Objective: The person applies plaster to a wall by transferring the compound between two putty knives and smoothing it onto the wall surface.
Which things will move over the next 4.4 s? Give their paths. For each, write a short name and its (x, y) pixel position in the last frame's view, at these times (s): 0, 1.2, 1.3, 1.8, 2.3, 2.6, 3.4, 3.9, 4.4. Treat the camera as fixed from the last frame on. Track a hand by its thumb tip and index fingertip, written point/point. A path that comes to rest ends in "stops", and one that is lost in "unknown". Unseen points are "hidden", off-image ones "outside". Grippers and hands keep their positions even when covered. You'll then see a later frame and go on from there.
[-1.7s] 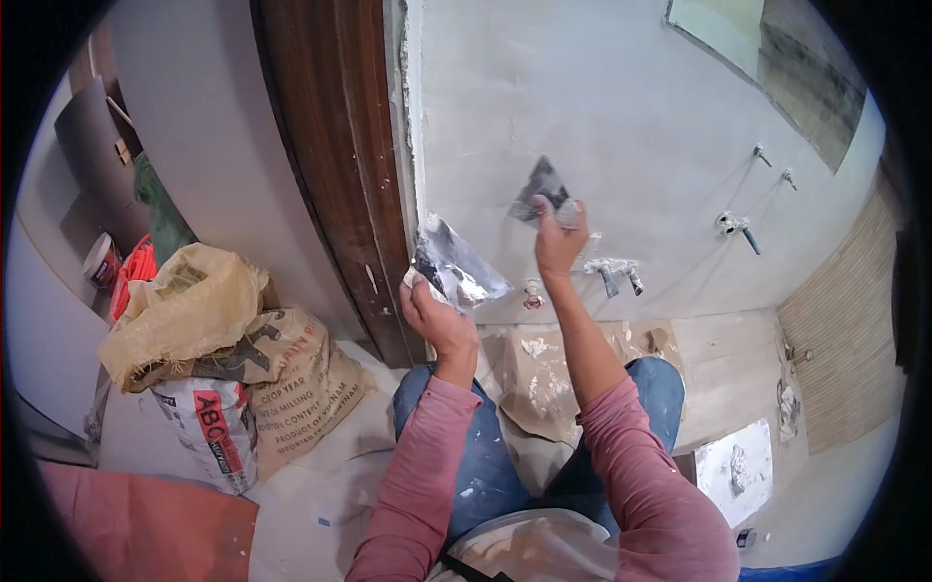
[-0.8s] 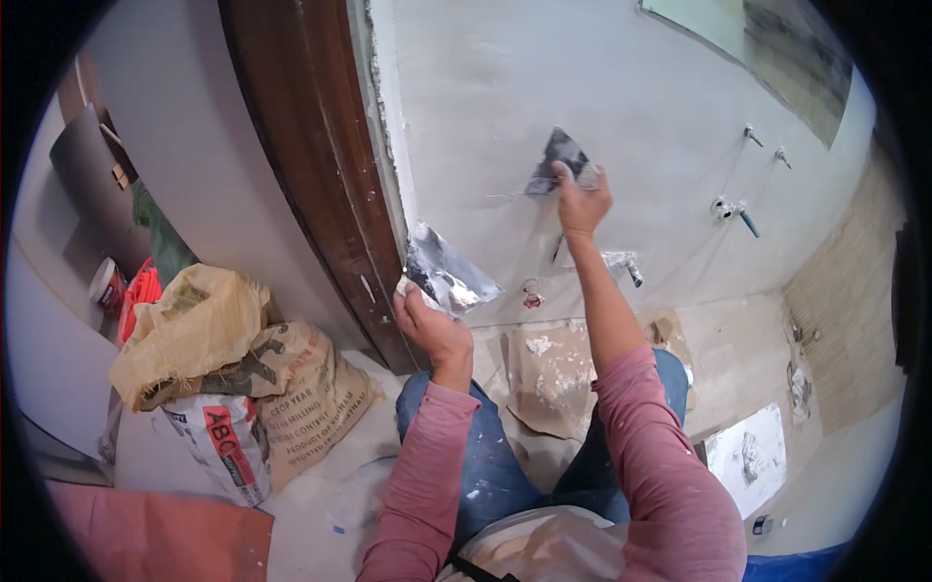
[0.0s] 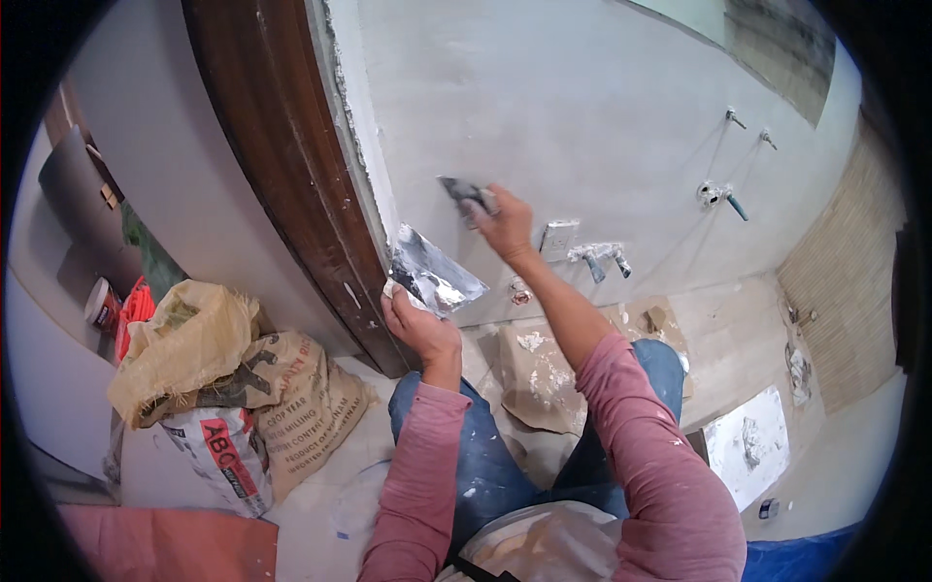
wide shiny metal putty knife: (431, 275) (448, 270) (453, 270) (510, 293) (488, 278) (499, 280) (497, 271) (495, 266) (442, 267)
dark metal putty knife: (467, 196) (511, 162) (518, 130) (535, 242) (569, 279) (541, 299) (533, 311) (546, 271) (478, 209)
left hand: (397, 285)/(400, 271) (408, 278)/(418, 269) (413, 276)/(422, 267) (486, 270)/(496, 263) (454, 266)/(466, 267) (467, 266)/(480, 266) (464, 267)/(472, 261) (465, 270)/(469, 262) (401, 273)/(415, 270)
right hand: (471, 202)/(485, 192) (528, 162)/(535, 157) (536, 137)/(546, 132) (540, 221)/(525, 228) (570, 284)/(572, 265) (556, 302)/(557, 290) (553, 315)/(542, 304) (558, 274)/(540, 258) (502, 213)/(496, 212)

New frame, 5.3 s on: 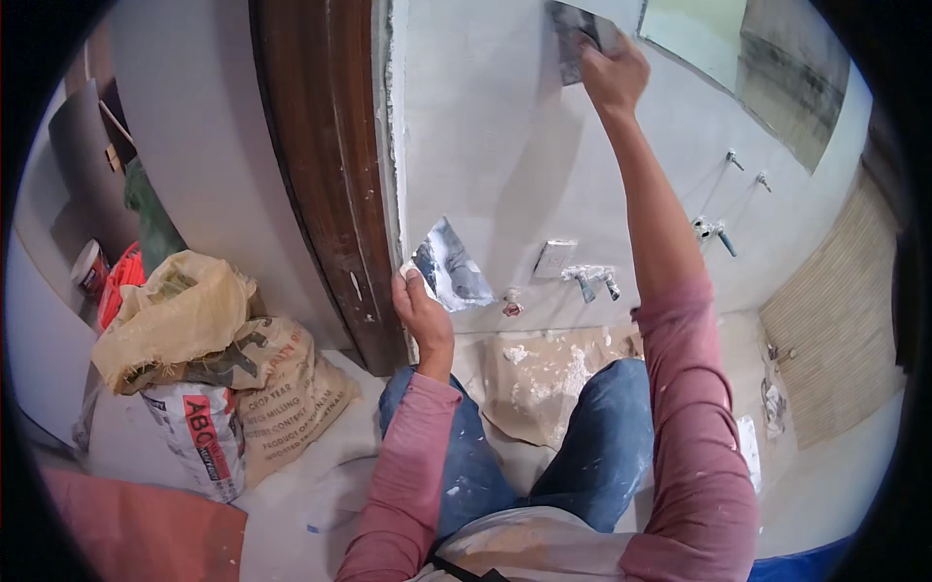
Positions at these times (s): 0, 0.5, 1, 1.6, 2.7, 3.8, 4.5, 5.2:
wide shiny metal putty knife: (449, 269) (437, 267) (439, 267) (439, 268) (452, 267) (453, 267) (443, 270) (529, 298)
dark metal putty knife: (580, 39) (465, 214) (624, 94) (465, 95) (464, 128) (543, 104) (639, 97) (575, 247)
left hand: (410, 269)/(425, 274) (401, 272)/(411, 264) (401, 272)/(413, 266) (405, 272)/(414, 262) (416, 267)/(424, 260) (415, 268)/(417, 257) (408, 269)/(412, 261) (504, 278)/(516, 270)
right hand: (578, 36)/(585, 29) (480, 216)/(483, 214) (616, 98)/(627, 101) (466, 94)/(483, 91) (464, 129)/(485, 124) (539, 105)/(557, 107) (638, 92)/(656, 101) (594, 224)/(577, 225)

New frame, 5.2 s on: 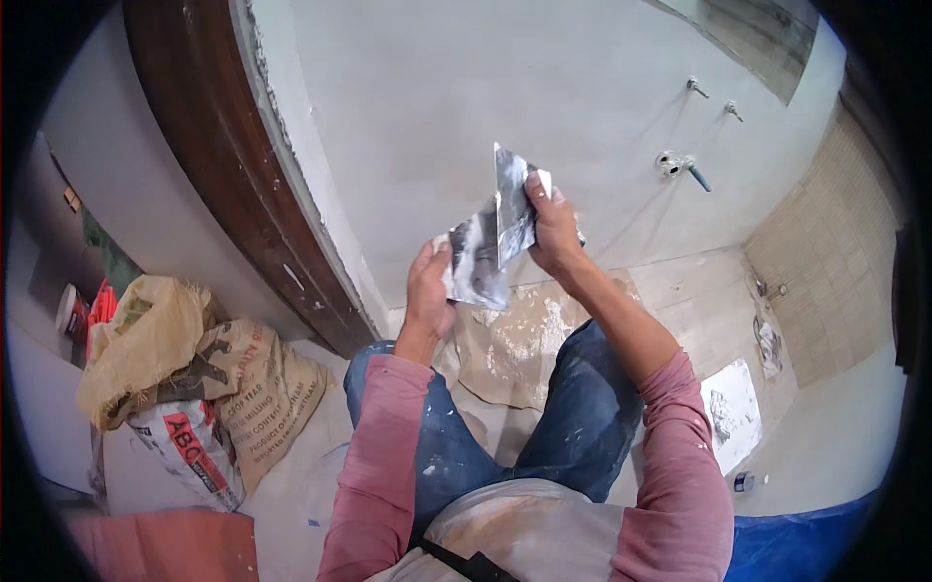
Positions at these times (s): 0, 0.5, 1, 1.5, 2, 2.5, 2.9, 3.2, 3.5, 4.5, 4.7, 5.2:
wide shiny metal putty knife: (473, 262) (429, 243) (410, 246) (373, 247) (378, 247) (381, 246) (379, 245) (375, 246) (374, 250) (378, 249) (373, 248) (385, 245)
dark metal putty knife: (515, 201) (543, 244) (450, 230) (393, 170) (429, 147) (401, 183) (448, 52) (408, 178) (402, 174) (411, 144) (504, 135) (412, 191)
left hand: (443, 245)/(455, 234) (397, 237)/(406, 228) (385, 255)/(386, 244) (339, 261)/(343, 250) (343, 260)/(348, 250) (345, 258)/(352, 248) (344, 258)/(350, 248) (341, 259)/(347, 247) (339, 261)/(344, 250) (341, 262)/(340, 248) (342, 261)/(340, 249) (349, 257)/(350, 246)
right hand: (532, 173)/(516, 176) (533, 244)/(537, 229) (469, 259)/(458, 241) (413, 182)/(412, 172) (445, 161)/(447, 144) (424, 181)/(421, 177) (464, 62)/(474, 50) (416, 182)/(428, 170) (405, 182)/(419, 170) (409, 149)/(427, 143) (505, 139)/(525, 139) (410, 196)/(427, 186)

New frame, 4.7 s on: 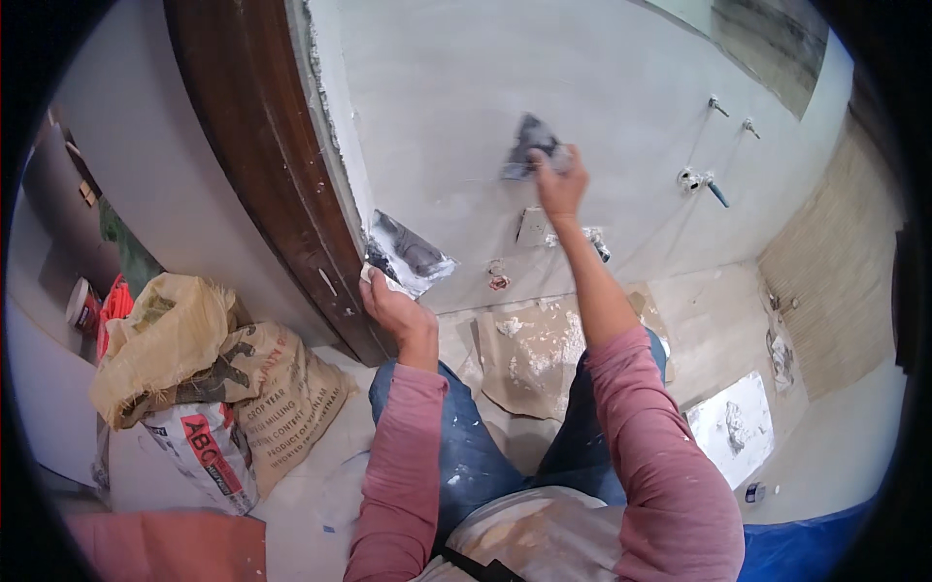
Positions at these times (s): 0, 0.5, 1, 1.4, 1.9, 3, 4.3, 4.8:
dark metal putty knife: (534, 148) (444, 201) (539, 177) (587, 174) (505, 196) (561, 156) (473, 210) (556, 53)
left hand: (373, 268)/(371, 255) (382, 264)/(380, 253) (376, 266)/(377, 253) (379, 264)/(381, 252) (381, 263)/(383, 252) stops
right hand: (536, 152)/(555, 153) (443, 206)/(459, 196) (538, 180)/(554, 173) (583, 181)/(594, 183) (532, 190)/(525, 190) (563, 156)/(564, 155) (494, 206)/(493, 207) (559, 48)/(572, 36)

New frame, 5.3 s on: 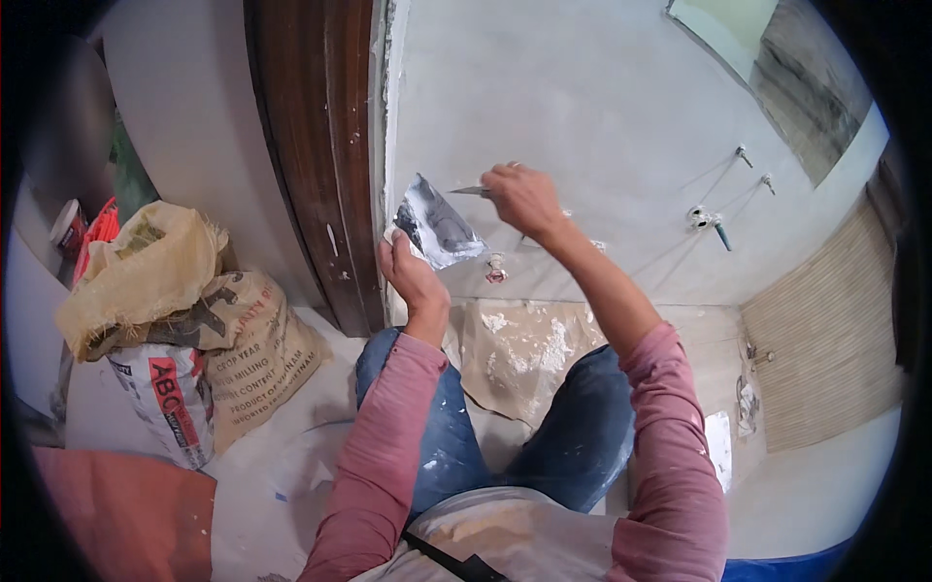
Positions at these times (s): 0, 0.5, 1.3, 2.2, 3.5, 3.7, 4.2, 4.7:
wide shiny metal putty knife: (433, 227) (431, 226) (420, 229) (432, 231) (536, 278) (523, 259) (485, 249) (481, 245)
dark metal putty knife: (473, 191) (558, 48) (519, 136) (511, 201) (573, 272) (664, 300) (726, 460) (690, 480)
left hand: (394, 229)/(401, 221) (388, 232)/(393, 221) (388, 234)/(389, 222) (395, 231)/(391, 227) (528, 249)/(536, 243) (496, 242)/(508, 233) (465, 231)/(471, 227) (461, 229)/(468, 225)
right hand: (497, 183)/(496, 183) (568, 46)/(580, 41) (544, 139)/(548, 136) (527, 200)/(526, 195) (589, 251)/(584, 255) (670, 288)/(670, 285) (729, 462)/(735, 457) (692, 484)/(697, 478)

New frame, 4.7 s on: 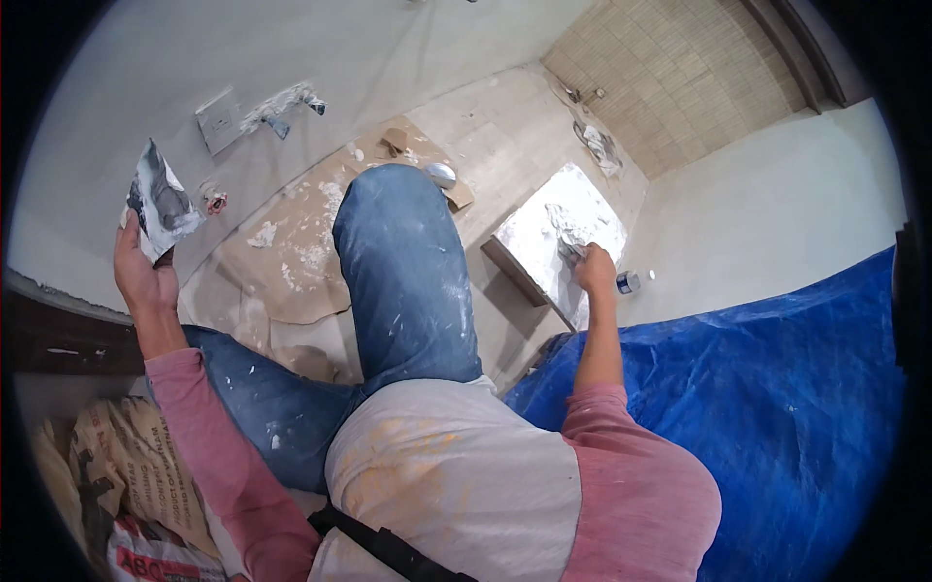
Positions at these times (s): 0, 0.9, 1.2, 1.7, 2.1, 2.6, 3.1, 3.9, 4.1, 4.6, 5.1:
wide shiny metal putty knife: (160, 205) (171, 200) (188, 194) (185, 198) (184, 198) (185, 196) (182, 197) (195, 193) (202, 198) (276, 191) (209, 190)
dark metal putty knife: (575, 252) (592, 260) (608, 243) (562, 238) (581, 231) (582, 237) (557, 232) (612, 241) (622, 215) (491, 87) (233, 124)
left hand: (130, 215)/(138, 201) (138, 208)/(146, 191) (152, 201)/(162, 188) (149, 202)/(160, 188) (148, 202)/(157, 189) (148, 202)/(157, 187) (147, 200)/(157, 186) (158, 196)/(168, 183) (166, 198)/(178, 182) (240, 184)/(244, 169) (182, 210)/(184, 197)
right hand: (581, 255)/(582, 246) (593, 254)/(595, 249) (612, 236)/(609, 237) (576, 247)/(562, 231) (593, 237)/(585, 224) (589, 241)/(582, 231) (574, 240)/(555, 228) (614, 247)/(610, 235) (628, 222)/(628, 208) (530, 90)/(511, 74) (253, 128)/(234, 116)

